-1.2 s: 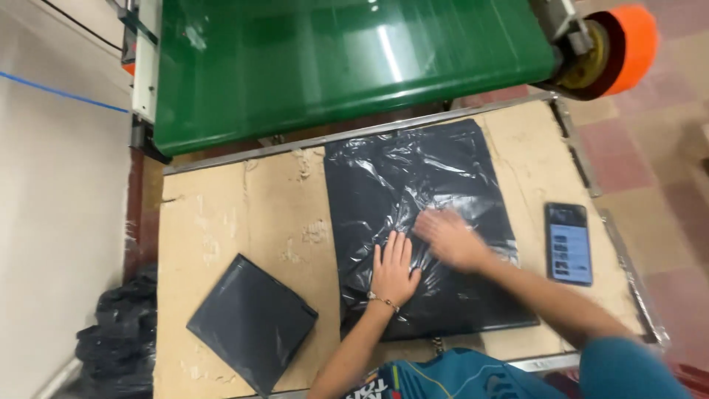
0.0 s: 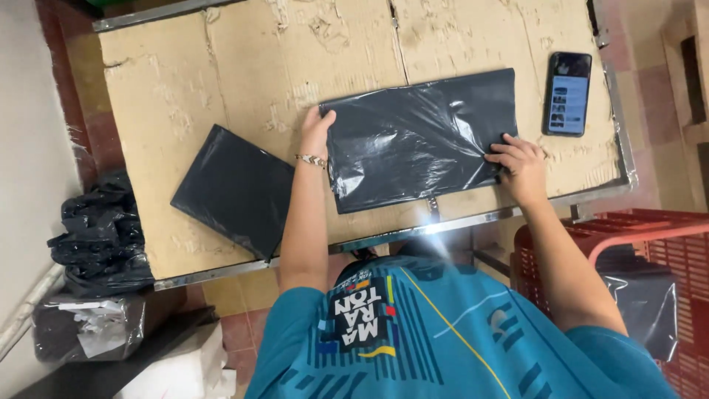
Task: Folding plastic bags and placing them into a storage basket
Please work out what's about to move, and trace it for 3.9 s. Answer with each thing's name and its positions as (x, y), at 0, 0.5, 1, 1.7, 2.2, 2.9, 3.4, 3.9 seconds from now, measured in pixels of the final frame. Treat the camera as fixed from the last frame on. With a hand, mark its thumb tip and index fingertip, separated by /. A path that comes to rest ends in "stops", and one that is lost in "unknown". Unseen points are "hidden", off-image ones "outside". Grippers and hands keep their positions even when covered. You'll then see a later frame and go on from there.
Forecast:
black plastic bag: (421, 141) (429, 138) (476, 145) (486, 143) (306, 158) (239, 186) (253, 222) (678, 358)
folded black plastic bag: (238, 191) (238, 191) (238, 191) (238, 191) (238, 191) (238, 191) (245, 211) (652, 340)
left hand: (335, 108)/(323, 101) (397, 210)/(392, 205) (430, 89)/(427, 120) (457, 103)/(443, 98) (242, 171)/(213, 164) (223, 172)/(186, 147) (234, 192)/(227, 178) (540, 354)/(543, 324)
right hand: (501, 165)/(487, 158) (412, 193)/(401, 168) (493, 183)/(482, 183) (495, 175)/(482, 171) (355, 177)/(362, 166) (263, 253)/(250, 231) (276, 231)/(293, 182) (678, 389)/(680, 387)

